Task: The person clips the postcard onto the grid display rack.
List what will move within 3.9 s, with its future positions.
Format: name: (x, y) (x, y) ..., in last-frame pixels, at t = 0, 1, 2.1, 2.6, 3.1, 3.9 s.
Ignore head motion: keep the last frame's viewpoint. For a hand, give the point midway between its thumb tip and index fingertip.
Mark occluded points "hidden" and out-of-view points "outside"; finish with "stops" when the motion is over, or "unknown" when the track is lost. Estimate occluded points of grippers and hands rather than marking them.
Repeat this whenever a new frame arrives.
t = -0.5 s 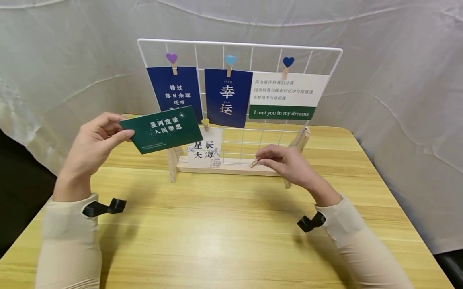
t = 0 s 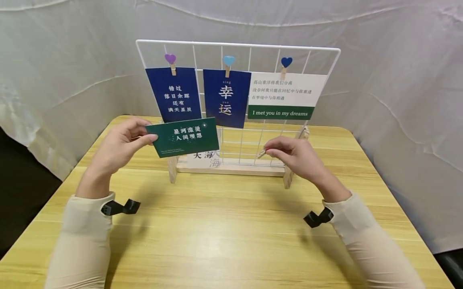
dark green postcard: (184, 137) (223, 149) (248, 146) (250, 143) stops
wooden clip with red heart: (263, 153) (270, 141) (265, 132) (259, 130) (255, 130) (253, 128)
left hand: (157, 134) (200, 143) (229, 139) (232, 136) (232, 135) (229, 135)
right hand: (267, 151) (273, 140) (270, 128) (263, 126) (257, 126) (258, 127)

